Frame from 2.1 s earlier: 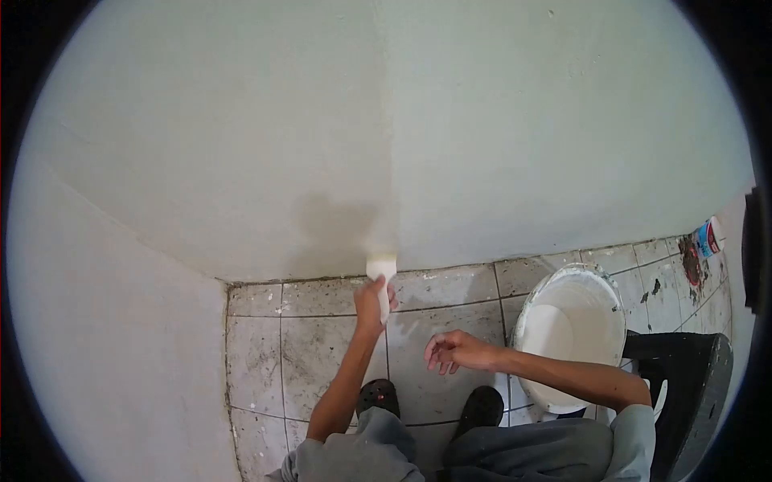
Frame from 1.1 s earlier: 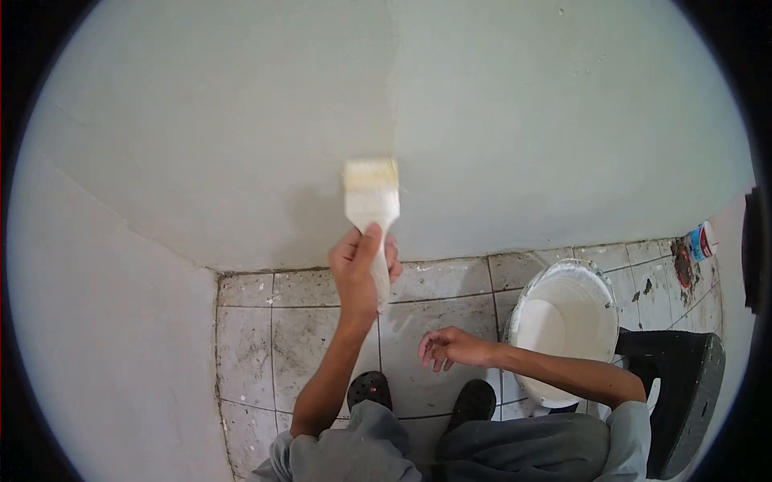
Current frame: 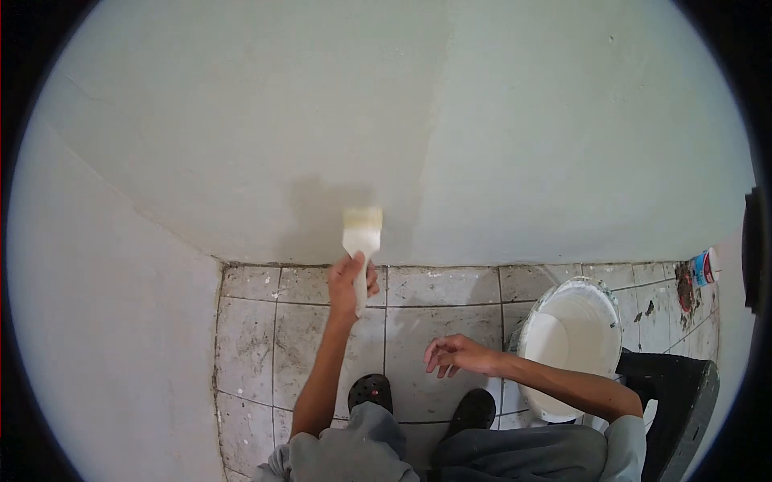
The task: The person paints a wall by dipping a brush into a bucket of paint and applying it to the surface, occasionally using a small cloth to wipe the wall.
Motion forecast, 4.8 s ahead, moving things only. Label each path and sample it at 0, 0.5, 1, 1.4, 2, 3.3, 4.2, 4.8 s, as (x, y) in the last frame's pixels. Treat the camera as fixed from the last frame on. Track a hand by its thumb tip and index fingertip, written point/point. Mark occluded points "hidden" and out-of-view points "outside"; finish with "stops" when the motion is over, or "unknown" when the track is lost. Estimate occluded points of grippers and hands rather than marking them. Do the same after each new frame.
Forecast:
white paintbrush: (361, 242) (327, 237) (335, 268) (293, 223) (347, 282) (483, 283) (594, 292) (591, 328)
left hand: (358, 252)/(368, 263) (320, 240)/(333, 255) (331, 274)/(339, 286) (282, 231)/(297, 249) (346, 284)/(348, 296) (469, 301)/(466, 300) (576, 290)/(579, 281) (588, 332)/(586, 327)
right hand: (437, 360)/(428, 361) (436, 360)/(426, 361) (438, 362)/(427, 363) (430, 361)/(421, 363) (462, 340)/(454, 330) (665, 341)/(666, 336) (677, 288)/(675, 283) (637, 254)/(632, 257)

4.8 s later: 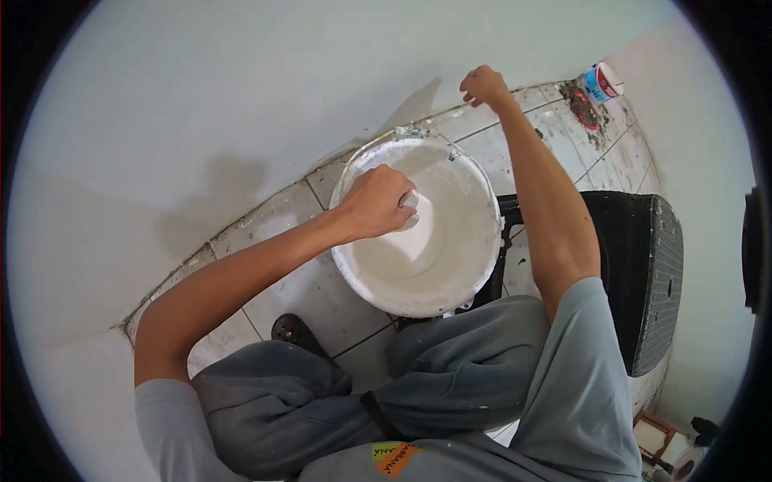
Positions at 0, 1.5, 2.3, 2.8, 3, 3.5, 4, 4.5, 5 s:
white paintbrush: (409, 205) (325, 190) (323, 184) (326, 188) (327, 187) (330, 190) (329, 187) (311, 176) (322, 173)
left hand: (406, 212)/(401, 206) (280, 167)/(289, 179) (292, 161)/(298, 172) (298, 162)/(302, 172) (301, 161)/(305, 170) (303, 163)/(308, 174) (300, 162)/(305, 173) (284, 153)/(291, 161) (285, 138)/(294, 157)
right hand: (466, 83)/(464, 90) (423, 82)/(425, 87) (437, 109)/(437, 122) (441, 112)/(444, 123) (439, 115)/(441, 123) (435, 119)/(436, 118) (434, 119)/(436, 119) (443, 129)/(444, 128) (440, 133)/(441, 136)

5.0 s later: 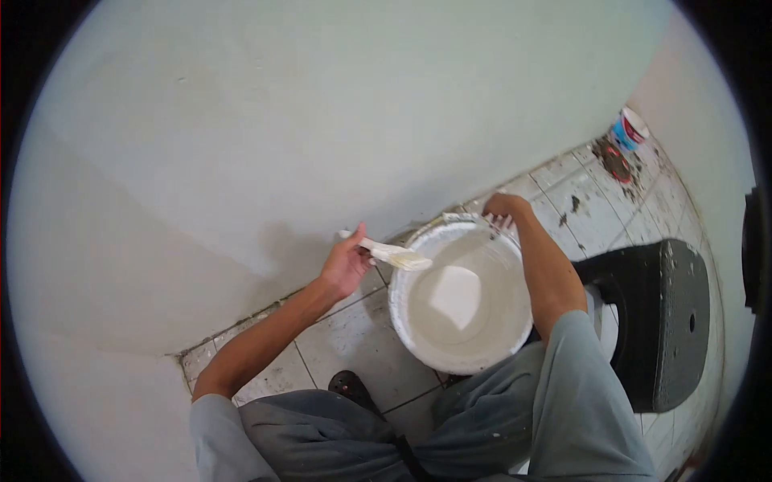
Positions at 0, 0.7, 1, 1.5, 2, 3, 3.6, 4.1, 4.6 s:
white paintbrush: (386, 253) (397, 254) (409, 255) (409, 255) (242, 214) hidden (59, 214) hidden (75, 216)
left hand: (357, 224)/(364, 239) (358, 223)/(376, 242) (382, 240)/(393, 245) (388, 239)/(396, 244) (209, 230)/(222, 213) unknown
right hand: (484, 214)/(485, 216) (478, 214)/(481, 218) (478, 215)/(482, 219) (475, 211)/(480, 217) (451, 209)/(457, 208) (327, 209)/(313, 206) (319, 211)/(309, 207) (313, 210)/(300, 206) (310, 209)/(299, 206)

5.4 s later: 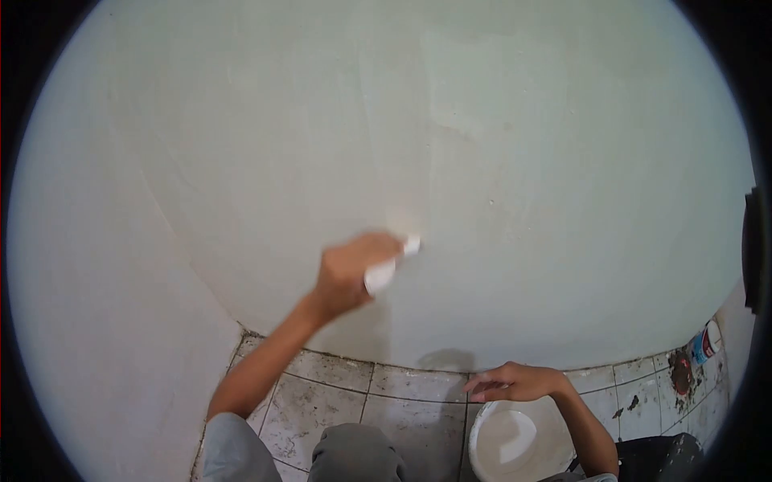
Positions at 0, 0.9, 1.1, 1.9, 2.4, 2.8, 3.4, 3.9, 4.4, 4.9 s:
white paintbrush: (396, 257) (390, 235) (392, 263) (395, 311) (385, 268) (387, 346) (378, 263) (399, 272) (387, 248) (338, 60)
left hand: (393, 263)/(399, 249) (387, 251)/(387, 245) (392, 280)/(391, 286) (395, 326)/(395, 326) (381, 284)/(384, 281) (385, 355)/(389, 352) (374, 284)/(384, 281) (389, 276)/(403, 263) (383, 266)/(398, 263) (327, 80)/(347, 53)
right hand: (479, 397)/(467, 392) (455, 417)/(444, 412) (453, 416)/(443, 410) (453, 415)/(443, 411) (451, 417)/(442, 412) (451, 417)/(443, 412) (449, 418)/(439, 413) stops

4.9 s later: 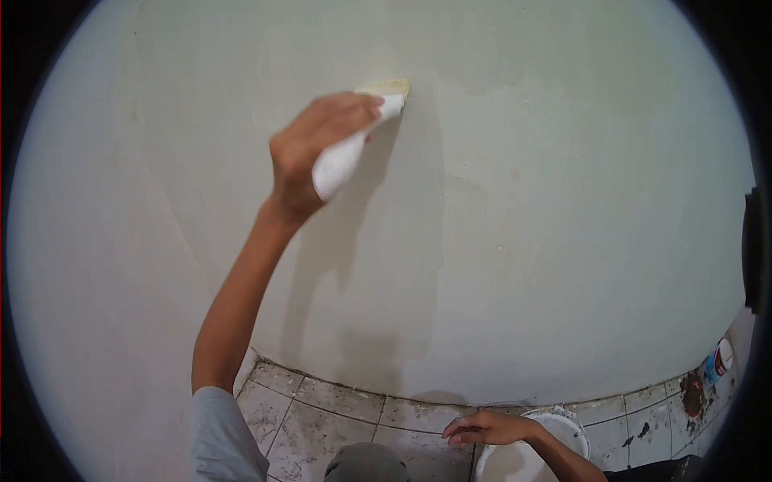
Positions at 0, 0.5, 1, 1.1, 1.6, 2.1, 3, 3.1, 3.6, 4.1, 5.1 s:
white paintbrush: (372, 117) (378, 264) (377, 313) (376, 340) (314, 135) (358, 300) (394, 311) (388, 264) (412, 404) (432, 398) (408, 364)
left hand: (362, 133)/(380, 112) (360, 265)/(382, 261) (373, 333)/(382, 325) (370, 343)/(381, 335) (304, 146)/(317, 132) (347, 303)/(360, 293) (389, 315)/(395, 305) (384, 278)/(387, 266) (409, 410)/(417, 400) (405, 410)/(403, 401) (407, 373)/(410, 387)
right hand: (457, 438)/(446, 438) (453, 444)/(442, 443) (448, 444)/(438, 442) (447, 444)/(438, 443) (440, 443)/(432, 442) (441, 445)/(434, 443) (449, 457)/(442, 454) (447, 455)/(439, 454) (443, 453)/(440, 452) (425, 421)/(424, 430) (440, 444)/(433, 448)

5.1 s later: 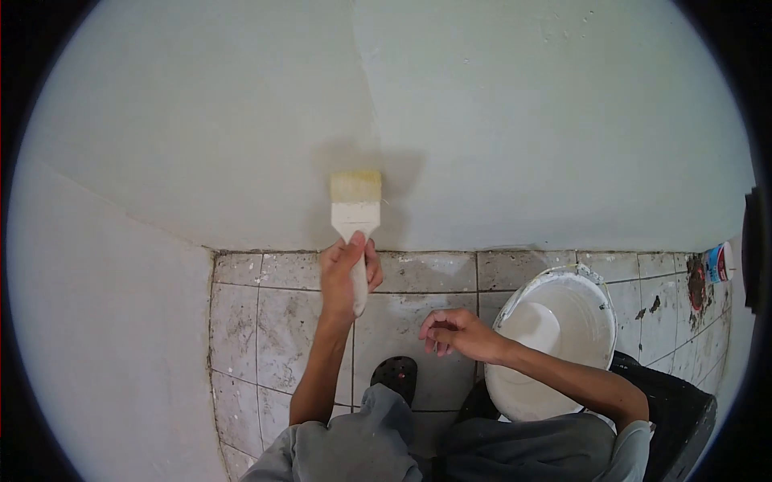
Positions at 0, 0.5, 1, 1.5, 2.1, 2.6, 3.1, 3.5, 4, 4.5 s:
white paintbrush: (356, 219) (371, 242) (371, 256) (329, 214) (363, 239) (373, 260) (348, 220) (377, 261) (342, 214) (375, 267)
left hand: (357, 235)/(369, 256) (373, 243)/(380, 261) (374, 260)/(378, 276) (334, 228)/(352, 248) (363, 242)/(371, 259) (377, 264)/(383, 277) (348, 231)/(365, 251) (378, 264)/(385, 277) (341, 223)/(360, 248) (376, 268)/(382, 281)
right hand: (433, 332)/(424, 338) (439, 340)/(430, 344) stops

